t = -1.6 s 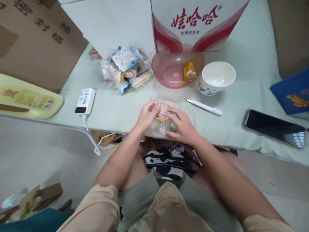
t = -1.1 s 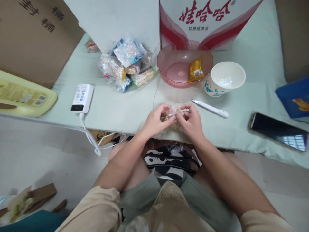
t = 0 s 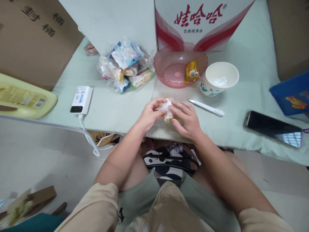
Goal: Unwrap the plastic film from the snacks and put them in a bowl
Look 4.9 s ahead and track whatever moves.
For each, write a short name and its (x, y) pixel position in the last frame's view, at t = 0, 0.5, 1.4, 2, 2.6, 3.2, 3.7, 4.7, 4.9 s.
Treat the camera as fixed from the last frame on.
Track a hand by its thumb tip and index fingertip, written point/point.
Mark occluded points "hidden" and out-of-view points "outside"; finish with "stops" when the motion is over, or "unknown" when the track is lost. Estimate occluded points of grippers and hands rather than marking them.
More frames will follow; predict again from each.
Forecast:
yellow snack packet: (167, 111) (163, 103) (170, 106) (172, 115) (173, 120) (176, 117) (188, 113) (175, 62) (175, 62)
white utility knife: (207, 108) (203, 106) (197, 106) (199, 108) stops
clear plastic film: (167, 109) (164, 101) (172, 106) (171, 115) (173, 130) (181, 132) (178, 126) (162, 118) (161, 120)
left hand: (169, 110)/(166, 103) (163, 104)/(155, 92) (168, 104)/(166, 95) (147, 91)/(144, 97) (168, 119)/(168, 111) (176, 120)/(170, 119) (167, 106)/(165, 109) (160, 100)/(157, 102) (155, 95)/(154, 99)
right hand: (172, 118)/(166, 109) (203, 109)/(203, 100) (199, 108)/(198, 107) (193, 117)/(195, 117) (179, 127)/(174, 118) (194, 122)/(188, 117) (181, 121)/(181, 115) unknown

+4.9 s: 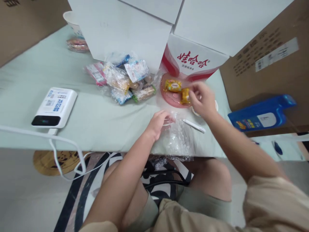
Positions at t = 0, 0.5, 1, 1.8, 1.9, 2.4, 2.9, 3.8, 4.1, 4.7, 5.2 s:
clear plastic film: (177, 137) (180, 138) (178, 132) (177, 147) (185, 145) (186, 133) (180, 148) (174, 154) (176, 147) (172, 146) (183, 141)
left hand: (171, 113)/(169, 116) (163, 106)/(161, 114) (163, 120)/(162, 106) (159, 129)/(156, 123) (178, 159)/(176, 142) (164, 128)/(158, 132) (156, 133)/(152, 139) (137, 126)/(135, 142) (131, 123)/(134, 138) (147, 128)/(147, 137) (160, 127)/(154, 138)
right hand: (188, 94)/(186, 92) (196, 126)/(195, 127) (200, 126)/(202, 123) (197, 153)/(191, 153) (202, 144)/(195, 145) (212, 143)/(204, 142) (207, 147)/(194, 151) (194, 149)/(188, 142) (200, 134)/(199, 131) (188, 159)/(189, 160) (207, 143)/(207, 135)

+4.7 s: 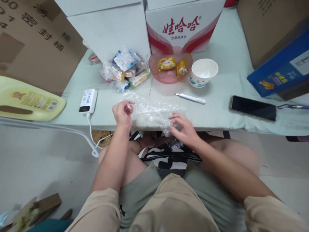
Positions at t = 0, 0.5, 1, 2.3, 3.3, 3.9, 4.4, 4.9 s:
clear plastic film: (152, 115) (165, 111) (166, 116) (170, 118) (171, 115) (168, 114) (169, 114) (171, 113)
left hand: (127, 101)/(130, 109) (140, 100)/(141, 111) (149, 108)/(146, 106) (153, 110)/(155, 103) (168, 107)/(166, 107) (166, 104)/(159, 99) (167, 105)/(166, 104) (162, 107)/(163, 106)
right hand: (172, 126)/(173, 127) (190, 110)/(195, 102) (188, 111)/(187, 105) (192, 123)/(190, 103) (175, 108)/(176, 109) (177, 107)/(175, 107) (175, 110)/(173, 105) (182, 108)/(181, 101)

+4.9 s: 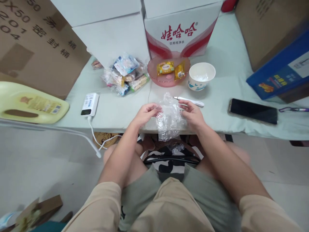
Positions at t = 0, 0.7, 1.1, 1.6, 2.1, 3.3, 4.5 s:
clear plastic film: (169, 117) (164, 118) (169, 115) (172, 112) (181, 99) hidden hidden
left hand: (159, 111)/(160, 110) (160, 112)/(156, 101) (163, 109)/(164, 106) (158, 100)/(160, 105) (159, 102)/(156, 99) (210, 80)/(209, 81) (144, 88)/(143, 80)
right hand: (180, 111)/(178, 104) (172, 126)/(167, 123) (173, 111)/(176, 114) (192, 104)/(185, 107) (187, 108)/(189, 108) (188, 102)/(184, 104) (176, 114)/(172, 116)

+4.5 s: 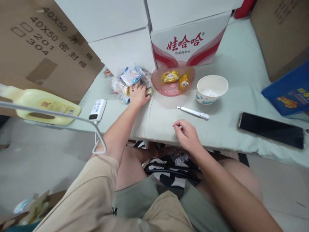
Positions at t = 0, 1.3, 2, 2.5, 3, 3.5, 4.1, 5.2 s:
green-edged snack packet: (145, 93) (161, 124) (164, 124) (161, 122) (165, 123) (162, 123) (160, 127) (163, 107)
clear plastic film: hidden (164, 121) (164, 123) (161, 122) (165, 120) (163, 119) (162, 126) (163, 107)
left hand: (148, 95)/(148, 88) (153, 129)/(151, 110) (162, 117)/(164, 115) (159, 125)/(163, 116) (167, 128)/(166, 114) (164, 120)/(162, 117) (156, 124)/(155, 113) (163, 114)/(163, 109)
right hand: (176, 126)/(173, 128) (171, 126)/(181, 101) (168, 128)/(160, 121) (164, 125)/(160, 122) (167, 128)/(164, 113) (166, 122)/(168, 109) (164, 126)/(158, 122) (164, 125)/(157, 119)

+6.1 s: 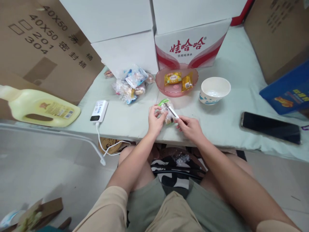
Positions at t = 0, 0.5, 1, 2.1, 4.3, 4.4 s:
green-edged snack packet: (165, 110) (162, 111) (173, 114) (172, 118) (175, 90) (174, 91)
white utility knife: (177, 119) (194, 113) stops
clear plastic film: (166, 110) (164, 111) (173, 111) (178, 121) hidden (143, 98)
right hand: (176, 120)/(172, 122) (194, 115)/(192, 114) (178, 120)/(177, 107) (194, 118)/(190, 111) (176, 90)/(175, 90) (176, 86)/(175, 87)

